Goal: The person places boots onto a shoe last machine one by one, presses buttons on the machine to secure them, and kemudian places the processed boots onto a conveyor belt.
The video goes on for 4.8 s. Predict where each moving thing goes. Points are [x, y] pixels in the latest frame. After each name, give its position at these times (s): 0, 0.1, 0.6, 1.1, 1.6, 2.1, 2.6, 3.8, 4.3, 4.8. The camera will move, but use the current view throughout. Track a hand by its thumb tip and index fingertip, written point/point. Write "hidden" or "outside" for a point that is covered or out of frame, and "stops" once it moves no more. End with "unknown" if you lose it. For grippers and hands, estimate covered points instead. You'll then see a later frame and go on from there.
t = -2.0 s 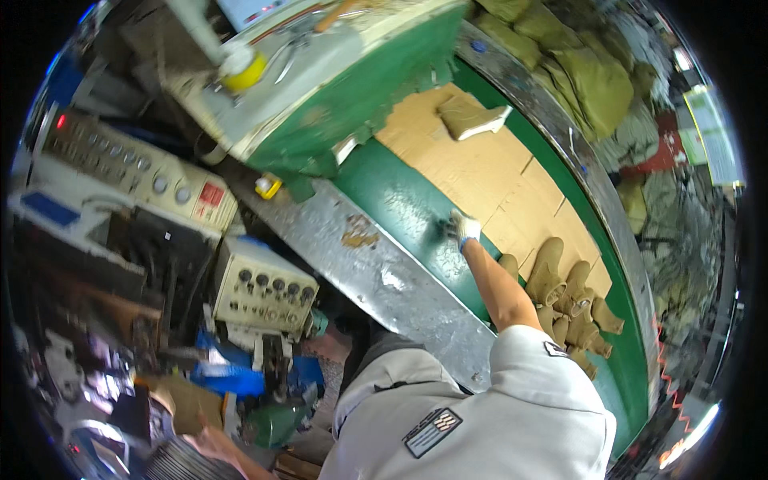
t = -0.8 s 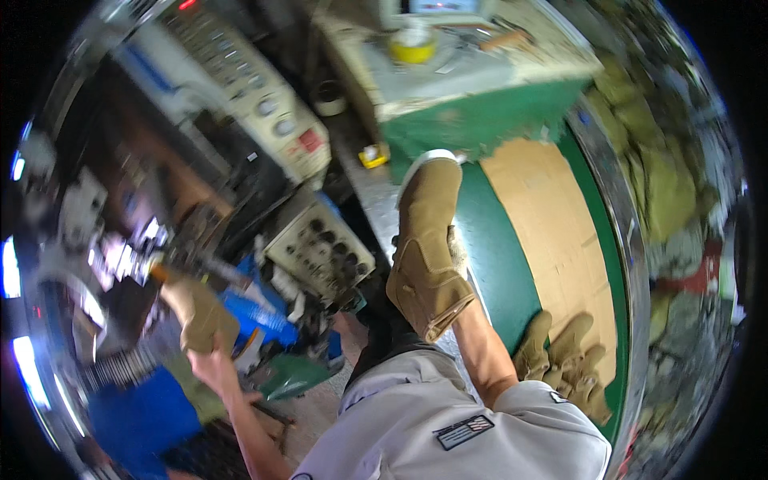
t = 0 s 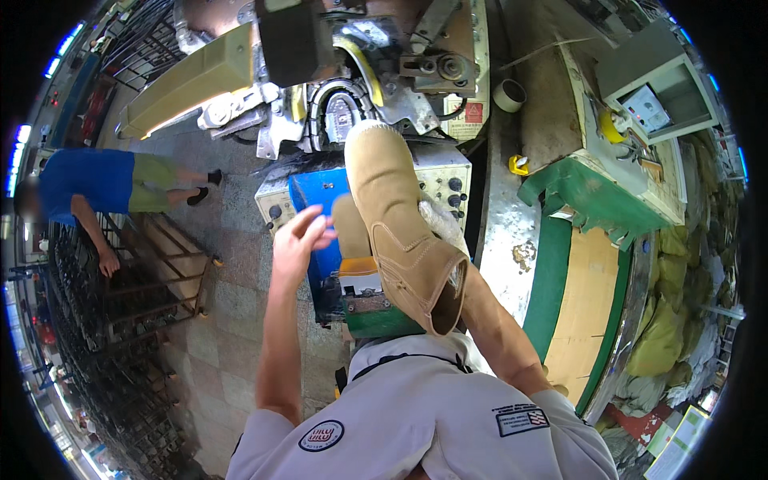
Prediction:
tan suede boot: [350, 228] [350, 228] hidden hidden hidden [348, 246] [321, 288] [550, 345] [549, 328] [549, 328]
tan suede boot: [402, 228] [390, 221] [349, 177] [343, 175] [350, 174] [356, 179] [356, 179] [326, 186] [345, 171] [411, 255]
left hand: [320, 220]/[321, 210] [326, 184]/[328, 168] [308, 149]/[300, 138] [314, 177]/[338, 177] [321, 176]/[348, 175] [363, 275]/[357, 276] [318, 308]/[313, 296] [332, 216]/[305, 194] [349, 214]/[322, 187] [367, 301]/[393, 264]
right hand: [421, 204]/[403, 195] [408, 194]/[391, 185] [372, 155]/[364, 146] [359, 158]/[357, 153] [371, 153]/[360, 159] [471, 233]/[465, 225] [478, 239]/[467, 226] [539, 342]/[546, 342] [501, 269]/[507, 263] [525, 238]/[453, 203]

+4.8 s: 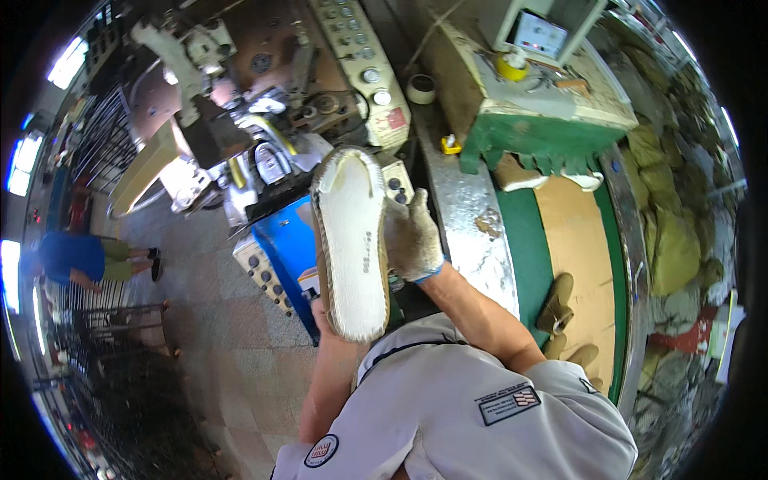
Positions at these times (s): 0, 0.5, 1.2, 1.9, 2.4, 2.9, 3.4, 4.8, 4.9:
tan suede boot: [352, 246] [499, 254] [562, 311] stops
tan suede boot: [516, 174] [516, 174] [523, 176] [476, 213] [329, 233] [282, 204] [283, 202] [285, 204] [285, 208]
left hand: [326, 293]/[341, 259] [324, 257]/[316, 250] [319, 277]/[312, 273] [338, 254]/[337, 256] [287, 215]/[290, 214] [255, 201]/[245, 191] [281, 221]/[292, 214] [257, 240]/[261, 232] [267, 230]/[264, 223]
right hand: [424, 190]/[359, 189] [511, 223]/[503, 225] [525, 195]/[527, 210] [484, 211]/[463, 208] [346, 210]/[338, 204] [300, 177]/[298, 171] [299, 180]/[297, 183] [416, 205]/[410, 201] [456, 218]/[450, 218]

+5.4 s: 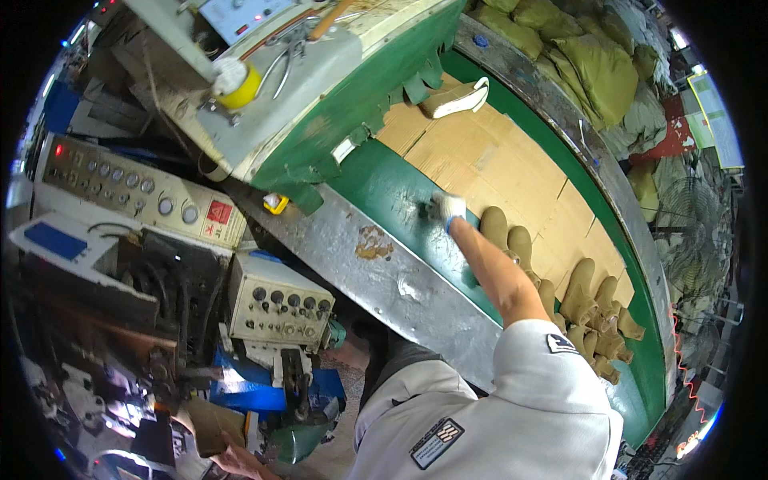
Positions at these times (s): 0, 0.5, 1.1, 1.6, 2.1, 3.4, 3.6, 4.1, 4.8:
tan suede boot: [212, 425] [214, 428] [216, 431] [225, 432] hidden [248, 435] stops
tan suede boot: [454, 98] [453, 100] [391, 219] [259, 401] [203, 431] [192, 435] [193, 437] [196, 428] [196, 421]
left hand: [219, 434]/[211, 437] [216, 428]/[210, 432] [229, 440]/[219, 439] [252, 458]/[227, 449] [211, 429]/[212, 411] [204, 431]/[208, 411] [203, 430]/[208, 410] [202, 419]/[210, 404] [200, 417]/[206, 402]
right hand: [432, 191]/[430, 197] [431, 96]/[445, 111] [411, 212]/[379, 212] [268, 375]/[264, 376] [201, 404]/[201, 395] [170, 397]/[157, 376] [167, 396]/[154, 375] [176, 394]/[166, 370] [189, 392]/[190, 384]

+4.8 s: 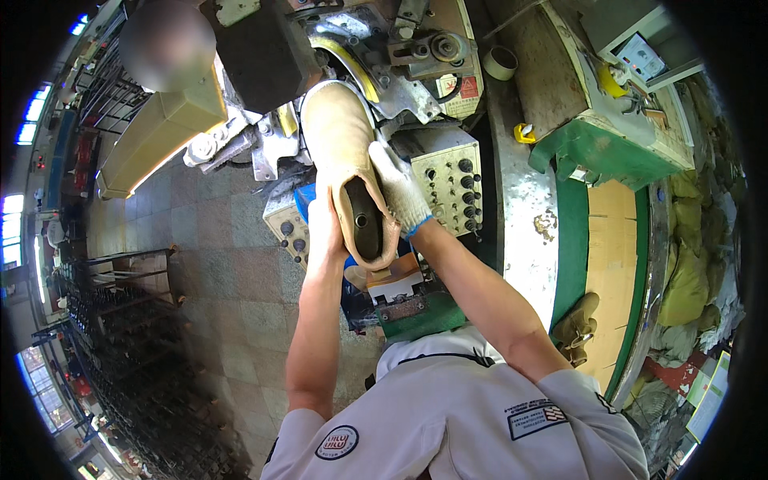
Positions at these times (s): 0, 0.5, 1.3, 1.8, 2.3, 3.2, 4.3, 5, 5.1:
tan suede boot: [356, 277] [355, 277] [353, 276] [368, 262] [328, 360] [585, 296] stops
tan suede boot: [349, 174] [350, 176] [362, 196] [362, 196] [362, 196] [344, 198] hidden [362, 294] [362, 294]
tan suede boot: hidden hidden hidden hidden hidden [569, 180] [538, 248] [378, 207] [366, 190]
left hand: [322, 179]/[345, 175] [330, 187]/[354, 182] [387, 271]/[366, 255] [385, 257]/[362, 243] [305, 356]/[299, 301] [344, 211]/[324, 203] [459, 212]/[449, 197] [322, 192]/[312, 175] [311, 181]/[299, 162]
right hand: [378, 144]/[363, 143] [378, 156]/[372, 169] [504, 228]/[494, 227] [511, 229]/[505, 224] [475, 283]/[443, 234] [577, 256]/[580, 258] [550, 260]/[530, 241] [404, 182]/[390, 163] [395, 165]/[382, 149]

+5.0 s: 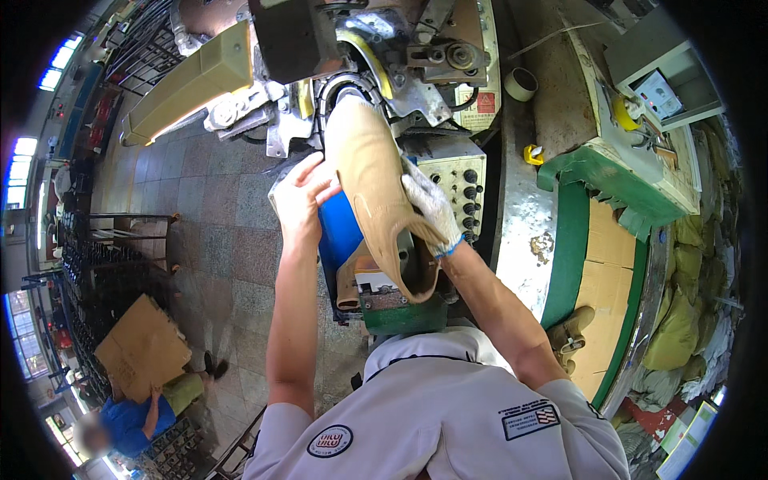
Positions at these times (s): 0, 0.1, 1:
tan suede boot: [378, 198] [369, 180] [365, 165]
left hand: [327, 175]/[321, 159] [319, 164]/[311, 144] [340, 170]/[359, 168]
right hand: [405, 177]/[396, 159] [399, 160]/[390, 145] [380, 158]/[382, 149]

